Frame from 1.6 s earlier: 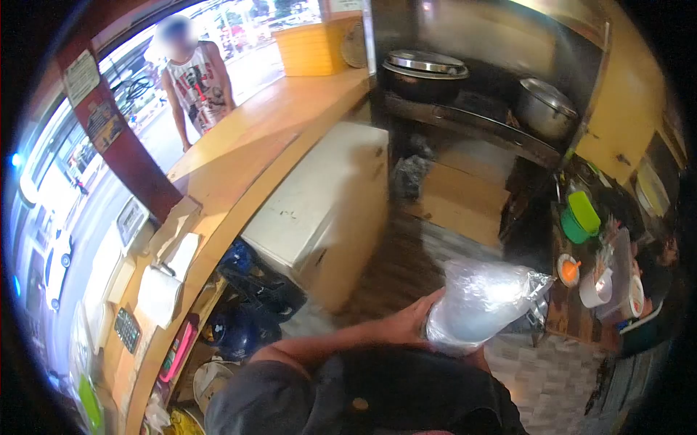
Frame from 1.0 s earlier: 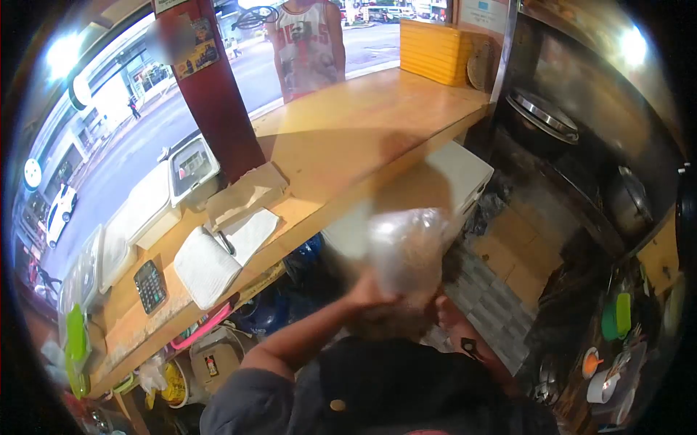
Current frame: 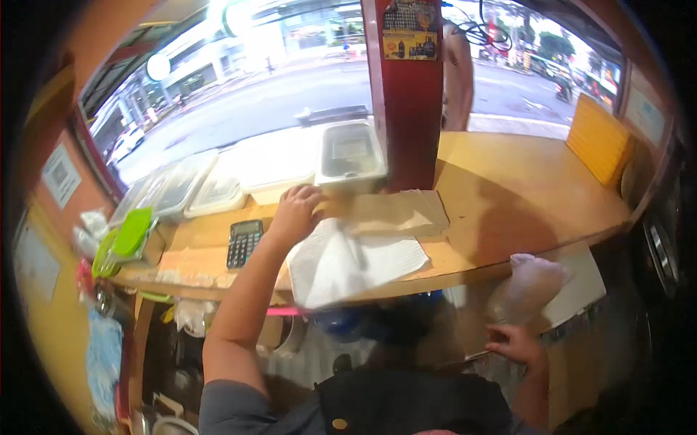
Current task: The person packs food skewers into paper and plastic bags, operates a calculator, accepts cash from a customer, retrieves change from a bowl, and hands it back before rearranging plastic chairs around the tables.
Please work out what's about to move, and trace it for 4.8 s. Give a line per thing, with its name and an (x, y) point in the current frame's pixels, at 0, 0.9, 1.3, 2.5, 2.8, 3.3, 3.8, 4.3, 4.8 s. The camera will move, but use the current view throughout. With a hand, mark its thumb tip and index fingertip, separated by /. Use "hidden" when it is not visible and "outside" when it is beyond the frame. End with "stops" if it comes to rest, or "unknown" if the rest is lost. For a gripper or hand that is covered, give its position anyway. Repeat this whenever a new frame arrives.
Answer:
clear plastic tray lid: (351, 150) (339, 138) (276, 164) stops
orange-covered notebook: (351, 264) (351, 264) (351, 264) (351, 264) (333, 258) (325, 268) (306, 258) (343, 254) (381, 260)
brown paper bag: (390, 212) (390, 212) (390, 212) (390, 212) (390, 212) (390, 212) (390, 212) (398, 213) (394, 231)
stack of brown paper bags: (401, 214) (401, 214) (401, 214) (401, 214) (401, 214) (401, 214) (401, 214) (413, 213) (429, 228)
left hand: (322, 214)/(327, 198) (310, 146)/(309, 140) (261, 177)/(260, 172) (309, 274)/(308, 239) (277, 286)/(282, 281) (291, 302)/(293, 308) (277, 288)/(283, 263) (318, 310)/(332, 279) (354, 260)/(357, 243)
right hand: (488, 345)/(495, 330) (440, 238)/(443, 237) (439, 239)/(442, 238) (416, 223)/(428, 203) (358, 248)/(363, 239) (339, 257)/(339, 248) (337, 257)/(326, 240) (396, 229)/(395, 215) (420, 249)/(415, 237)

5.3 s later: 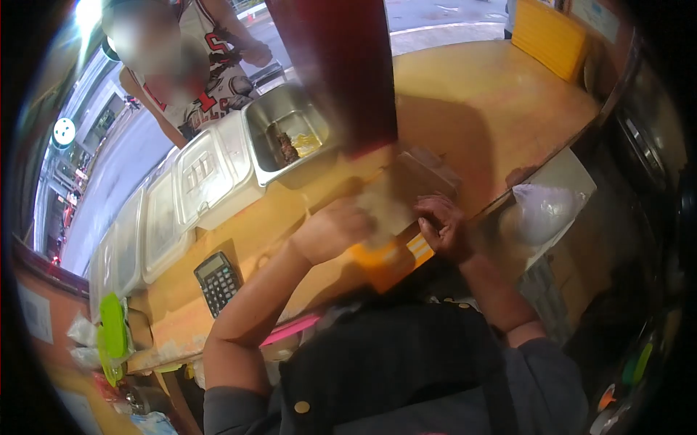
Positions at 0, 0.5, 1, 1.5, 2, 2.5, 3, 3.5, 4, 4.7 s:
brown paper bag: (383, 207) (390, 198) (381, 198) (304, 227) (248, 225) (236, 244) (255, 283) (300, 233) (303, 245) (210, 257)
stack of brown paper bags: (420, 182) (426, 177) (420, 176) (403, 190) (334, 222) stops
left hand: (363, 241)/(378, 226) (374, 238)/(375, 233) (379, 228)/(374, 226) (244, 216)/(248, 228) (264, 261)/(252, 240) (252, 273)/(231, 256) (264, 299)/(248, 280) (322, 276)/(307, 216) (326, 273)/(317, 208) (212, 298)/(193, 298)
right hand: (425, 219)/(421, 211) (429, 218)/(426, 210) (413, 220)/(407, 203) (427, 188)/(424, 176) (272, 283)/(258, 239) (260, 290)/(239, 244) (286, 263)/(281, 245) (311, 225)/(309, 213) (308, 219)/(305, 212) (278, 212)/(266, 203)

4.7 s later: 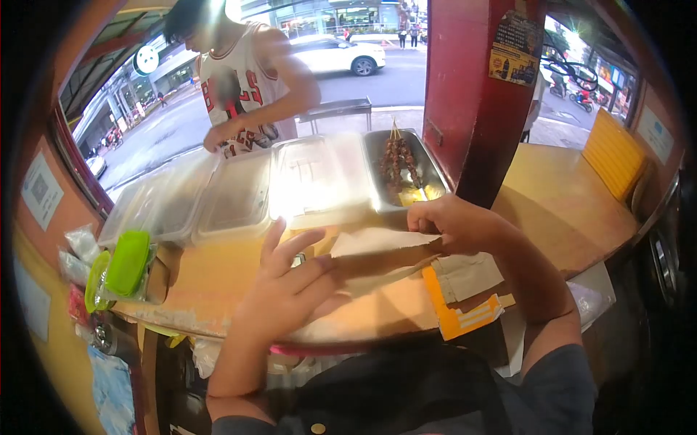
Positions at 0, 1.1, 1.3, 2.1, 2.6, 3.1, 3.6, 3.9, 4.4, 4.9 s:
brown paper bag: (379, 259) (344, 268) (357, 268) (381, 246) (350, 236) (286, 267) (307, 272) (305, 242) (331, 234) (341, 240)
bunch of grilled meat skewers: (397, 163) (397, 163) (397, 163) (397, 163) (397, 163) (397, 164) (395, 165) (391, 154) (419, 72) (405, 119)
left hand: (341, 296)/(324, 290) (355, 301)/(320, 256) (356, 303)/(316, 251) (356, 290)/(331, 247) (348, 287)/(315, 243) (315, 321)/(292, 286) (318, 314)/(304, 279) (326, 311)/(270, 262) (350, 305)/(292, 253) (356, 310)/(298, 254)
right hand: (429, 244)/(421, 233) (377, 245)/(365, 235) (392, 238)/(375, 222) (396, 265)/(399, 252) (357, 246)/(364, 229) (384, 120)/(399, 116) (387, 125)/(397, 123) (382, 118)/(390, 118) (503, 35)/(492, 28) (509, 35)/(489, 32)

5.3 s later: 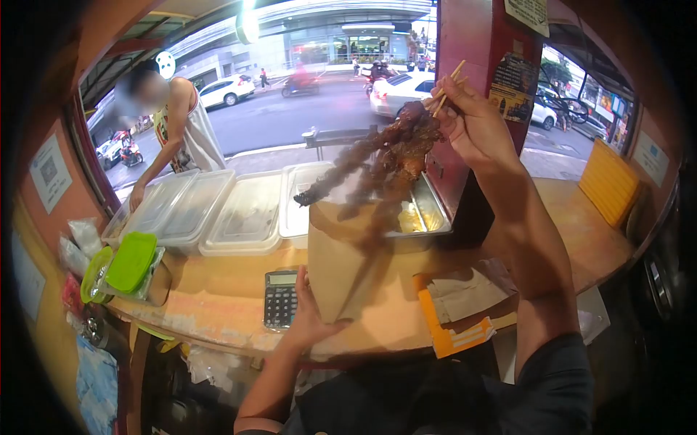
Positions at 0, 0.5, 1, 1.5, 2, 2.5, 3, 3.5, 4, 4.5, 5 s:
brown paper bag: (346, 261) (347, 264) (353, 271) (352, 267) (367, 286) (367, 291) (371, 302) (362, 318) (360, 286) (394, 282) (414, 280)
bunch of grilled meat skewers: (390, 156) (369, 171) (375, 178) (352, 171) (356, 228) (358, 232) (373, 226) (356, 275) (388, 267) (412, 260) (430, 254)
left hand: (350, 325)/(297, 268) (346, 330)/(294, 270) (348, 330)/(298, 270) (351, 342)/(340, 290) (357, 304)/(310, 253) (334, 284)/(336, 278) (344, 292)/(335, 286) (330, 281)/(324, 273) (328, 251)/(319, 245) (387, 283)/(356, 229) (414, 295)/(407, 251)
right hand: (451, 80)/(439, 84) (423, 87)/(414, 91) (421, 78)/(409, 83) (358, 69)/(356, 76) (348, 141)/(350, 143) (352, 143)/(362, 149) (362, 150)/(365, 152) (350, 239)/(357, 235) (397, 236)/(388, 210) (388, 282)/(409, 230) (420, 267)/(414, 245)

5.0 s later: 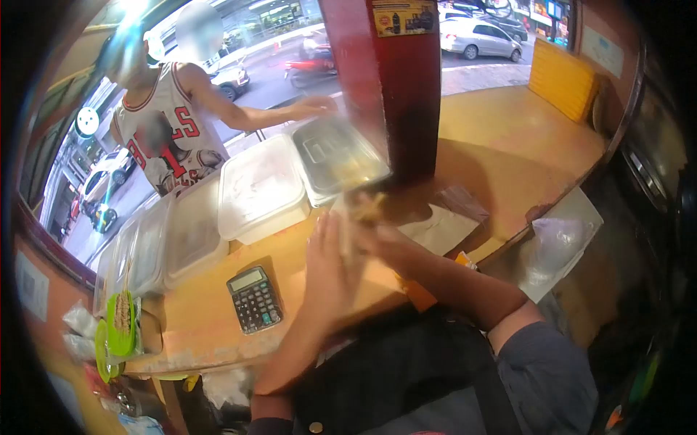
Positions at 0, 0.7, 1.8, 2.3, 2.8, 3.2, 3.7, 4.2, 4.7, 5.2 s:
brown paper bag: (354, 245) (352, 268) (377, 240) (590, 343) hidden hidden hidden hidden hidden hidden
bunch of grilled meat skewers: (368, 209) hidden (416, 204) (632, 352) hidden hidden hidden hidden hidden hidden
left hand: (362, 260)/(335, 216) (346, 242)/(343, 219) (368, 296)/(350, 254) (433, 329)/(442, 316) (580, 422)/(581, 419) unknown
right hand: (351, 231)/(343, 206) (358, 239)/(344, 220) (395, 219)/(394, 214) (617, 345)/(611, 330) unknown

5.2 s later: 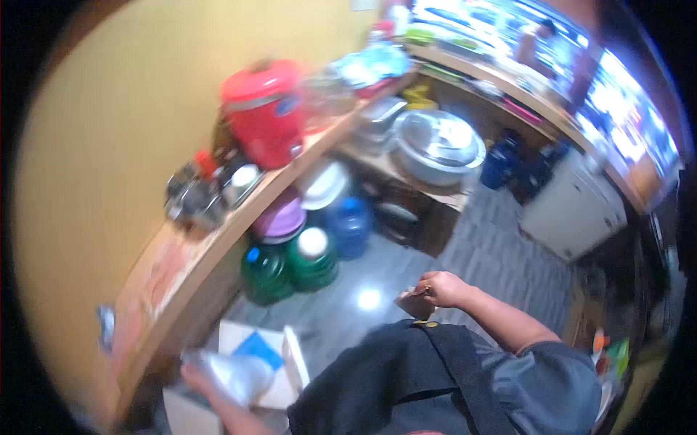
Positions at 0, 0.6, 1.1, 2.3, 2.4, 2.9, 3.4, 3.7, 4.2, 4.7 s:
brown paper bag: (416, 304) (496, 255) (571, 196) (563, 114) (559, 107) (564, 82) (559, 83) (560, 82) (559, 76) (536, 65)
bunch of grilled meat skewers: hidden hidden (581, 191) hidden hidden hidden (570, 91) (572, 89) (573, 84) hidden
clear plastic bag: (231, 375) (445, 254) (527, 191) (528, 104) (526, 91) (534, 72) (537, 93) (539, 84) (538, 65) (519, 47)
left hand: (189, 365)/(187, 365) (500, 234)/(498, 228) (542, 181)/(540, 182) (533, 87)/(531, 88) (528, 71)/(527, 71) (539, 59)/(540, 59) (549, 82)/(550, 83) (555, 75)/(556, 78) (553, 70)/(556, 68) (534, 66)/(538, 62)
right hand: (424, 299)/(418, 293) (502, 258)/(497, 253) (577, 189)/(575, 189) (566, 107)/(565, 108) (563, 100)/(562, 101) (579, 81)/(578, 80) (567, 88)/(569, 88) (568, 85)/(568, 86) (567, 80)/(568, 80) (549, 73)/(549, 73)

